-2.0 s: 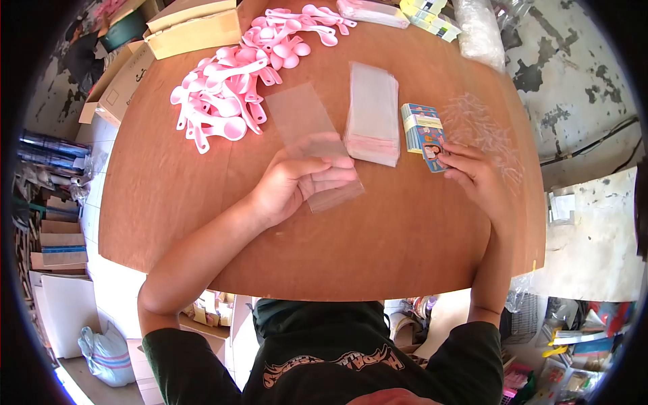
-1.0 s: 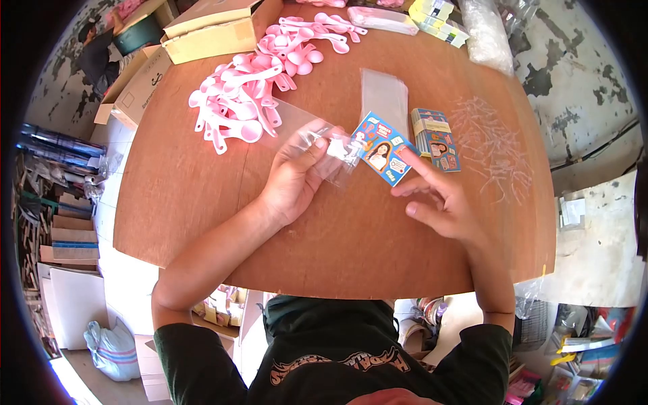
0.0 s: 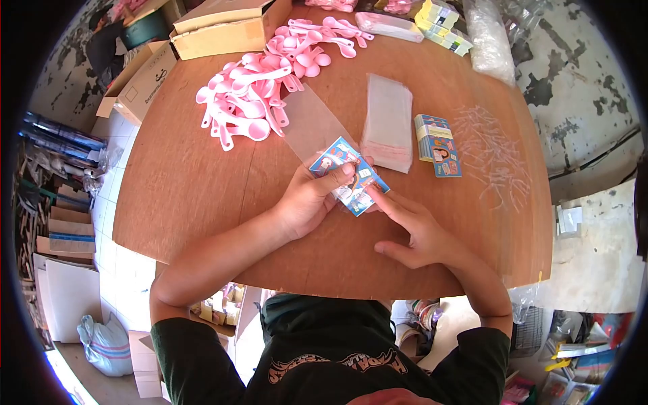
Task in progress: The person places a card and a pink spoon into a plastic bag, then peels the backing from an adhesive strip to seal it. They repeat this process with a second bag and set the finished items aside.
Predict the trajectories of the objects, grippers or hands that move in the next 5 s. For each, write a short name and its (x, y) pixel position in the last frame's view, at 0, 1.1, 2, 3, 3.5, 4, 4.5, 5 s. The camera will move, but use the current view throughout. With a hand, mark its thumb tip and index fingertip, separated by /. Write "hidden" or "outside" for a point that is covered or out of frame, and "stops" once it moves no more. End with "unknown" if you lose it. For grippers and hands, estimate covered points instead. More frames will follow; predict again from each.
clear plastic bag: (329, 144) (347, 171) (366, 185) (361, 196) (361, 194) (343, 204) (337, 208) (335, 210)
blue printed card with yellow back: (349, 176) (357, 183) (366, 187) (359, 191) (350, 183) (323, 173) (322, 176) (324, 179)
left hand: (349, 164)/(359, 152) (378, 208)/(390, 192) (373, 194)/(390, 189) (363, 184)/(380, 176) (360, 180)/(377, 176) (320, 149)/(332, 138) (306, 132)/(336, 143) (311, 134)/(339, 145)
right hand: (379, 247)/(372, 186) (380, 211)/(386, 210) (388, 203)/(381, 193) (383, 211)/(383, 215) (386, 207)/(390, 196) (384, 223)/(381, 213) (352, 95)/(348, 84) (341, 70)/(333, 68)

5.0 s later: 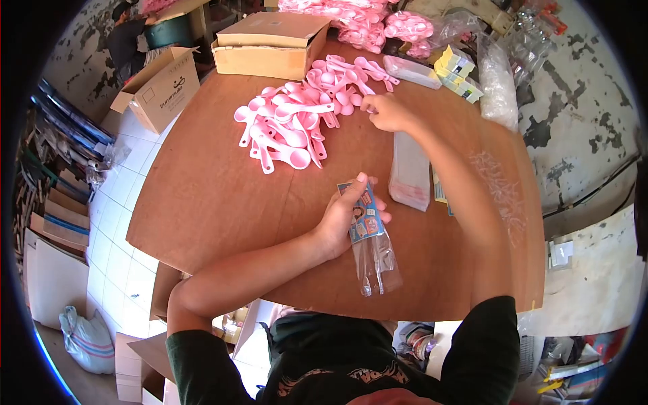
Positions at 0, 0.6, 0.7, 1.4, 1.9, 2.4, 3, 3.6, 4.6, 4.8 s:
clear plastic bag: (370, 239) (368, 238) (368, 238) (351, 210) (352, 214) (361, 224) (420, 186) (386, 233) (367, 257) (365, 260)
blue printed card with yellow back: (362, 212) (362, 210) (361, 211) (336, 180) (339, 186) (353, 195) (455, 201) (371, 252) (347, 277) (344, 281)
pink plastic spoon: hidden hidden hidden (415, 213) (388, 269) (369, 235) (416, 189) (387, 241) (375, 239) (375, 242)
left hand: (358, 172)/(375, 183) (359, 172)/(375, 183) (359, 171)/(377, 183) (314, 139)/(346, 156) (314, 144)/(345, 160) (328, 153)/(358, 171) (342, 156)/(360, 168) (372, 223)/(404, 182) (386, 240)/(398, 223) (383, 247)/(394, 234)
right hand: (374, 113)/(366, 110) (369, 97)/(382, 99) (370, 97)/(383, 98) (444, 217)/(444, 208) (411, 290)/(408, 293) (396, 262)/(389, 260) (440, 193)/(438, 180) (421, 199)/(414, 196) (405, 212)/(408, 211) (406, 219)/(410, 215)

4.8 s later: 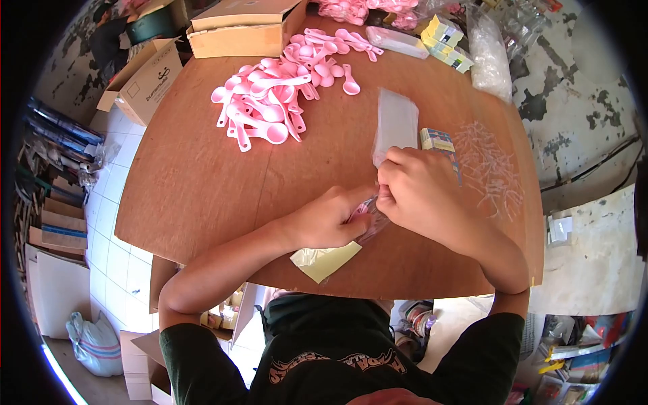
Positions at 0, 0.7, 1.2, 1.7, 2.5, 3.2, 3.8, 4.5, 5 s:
clear plastic bag: (346, 235) (354, 219) (358, 219) (358, 205) (382, 202) (382, 208) (379, 215) stops
blue printed card with yellow back: (325, 258) (339, 244) (343, 243) (343, 233) (377, 234) (378, 228) stops
pink plastic spoon: (356, 215) (354, 201) (358, 197) (354, 200) (375, 204) (374, 198) stops
thin adhesive backing strip: (380, 188) (447, 119) hidden hidden hidden hidden hidden hidden hidden
left hand: (366, 221)/(378, 205) (370, 197)/(379, 165) (373, 197)/(381, 166) (362, 171)/(368, 174) (379, 198)/(387, 187) (368, 178)/(379, 178) (368, 181)/(380, 176) (359, 180)/(374, 181) (372, 190)/(375, 183)
right hand: (389, 189)/(393, 184) (450, 107)/(450, 114) (459, 112)/(456, 109) (435, 130)/(434, 118) (397, 193)/(396, 193) (403, 184)/(400, 177) (405, 185)/(399, 180) (410, 189)/(397, 192) (409, 200)/(399, 195)

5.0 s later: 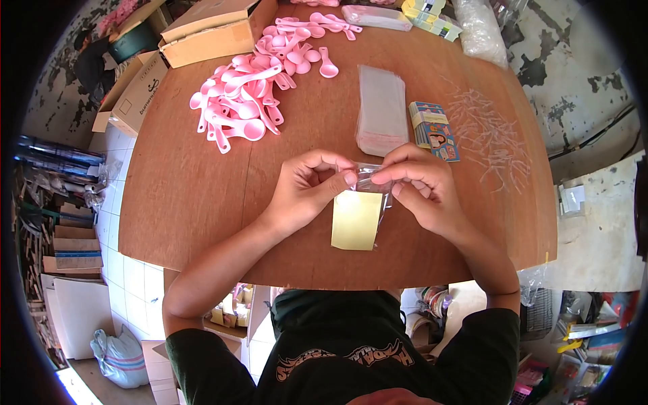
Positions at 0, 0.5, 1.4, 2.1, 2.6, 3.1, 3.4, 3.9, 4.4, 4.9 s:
blue printed card with yellow back: (356, 220) (356, 219) (347, 235) hidden hidden hidden hidden hidden hidden hidden
clear plastic bag: hidden hidden hidden hidden (390, 112) (346, 141) (346, 144) (346, 150) (338, 143) (330, 139)
blue printed card with yellow back: hidden hidden hidden hidden hidden hidden (441, 145) (451, 164) (379, 182) (371, 176)
left hand: (349, 178)/(353, 169) (350, 173)/(357, 164) (341, 206)/(350, 167) (257, 315)/(259, 306) (371, 152)/(373, 138) (347, 131)/(361, 129) (345, 127)/(359, 121) (348, 140)/(354, 118) (341, 135)/(341, 112) (342, 137)/(341, 112)
right hand: (393, 184)/(380, 180) (379, 188)/(378, 177) (399, 159)/(400, 125) (384, 168)/(388, 137) (385, 172)/(397, 134) (401, 155)/(411, 122) (444, 150)/(454, 145) (468, 165)/(464, 169) (395, 191)/(395, 191) (384, 186)/(385, 187)

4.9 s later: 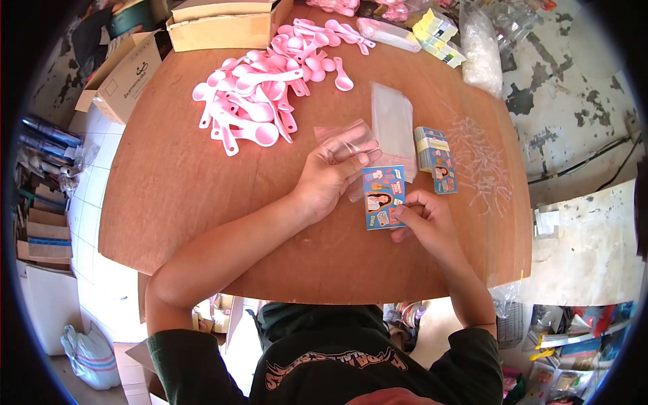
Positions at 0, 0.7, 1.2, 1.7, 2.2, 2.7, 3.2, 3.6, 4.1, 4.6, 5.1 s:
clear plastic bag: (350, 157) (353, 161) (355, 166) (358, 159) (366, 157) (353, 152) (358, 158) (359, 169) (363, 174) (366, 175) (359, 178)
blue printed card with yellow back: (385, 197) (385, 201) (369, 187) (367, 168) (367, 161) (363, 170) (363, 166) (360, 170) (360, 170) (361, 165) (348, 155)
left hand: (365, 157)/(363, 131) (368, 162)/(363, 131) (374, 168)/(372, 135) (376, 169)/(378, 155) (376, 165)/(384, 164) (368, 153)/(383, 157) (389, 180)/(395, 166) (362, 152)/(378, 148) (372, 163)/(389, 161) (381, 172)/(395, 169) (359, 156)/(371, 145)
right hand: (398, 208)/(397, 208) (399, 212)/(397, 212) (390, 190)/(386, 187) (383, 187)/(385, 177) (388, 189)/(387, 180) (386, 197)/(384, 193) (386, 192)/(385, 178) (387, 196)/(381, 187) (383, 199)/(376, 190) (383, 194)/(377, 190) (379, 223)/(384, 221)

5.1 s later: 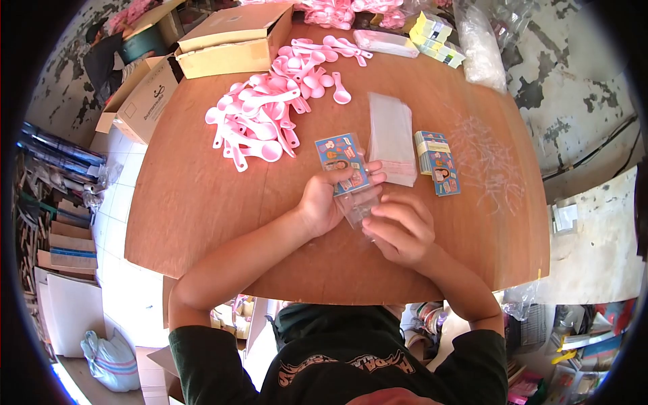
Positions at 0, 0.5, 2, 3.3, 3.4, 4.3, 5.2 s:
clear plastic bag: (351, 184) (345, 182) (336, 176) (389, 166) (380, 173) (391, 220) (387, 228)
blue printed card with yellow back: (342, 164) (335, 157) (320, 151) (388, 201) (370, 211) (371, 251) (379, 252)
pink plastic spoon: (340, 89) (340, 89) (368, 215) (388, 175) (371, 176) (379, 220) (371, 215)
thin adhesive backing strip: hidden hidden hidden hidden hidden (401, 175) (493, 142)
left hand: (352, 164)/(364, 153) (345, 154)/(357, 147) (318, 139)/(340, 138) (384, 193)/(369, 150) (387, 212)/(387, 180) (386, 186)/(399, 168) (377, 200)/(391, 166)
right hand: (371, 225)/(372, 222) (358, 93)/(353, 86) (383, 234)/(377, 196) (408, 127)/(415, 145) (401, 135)/(412, 154) (411, 189)/(421, 183) (502, 132)/(494, 135)

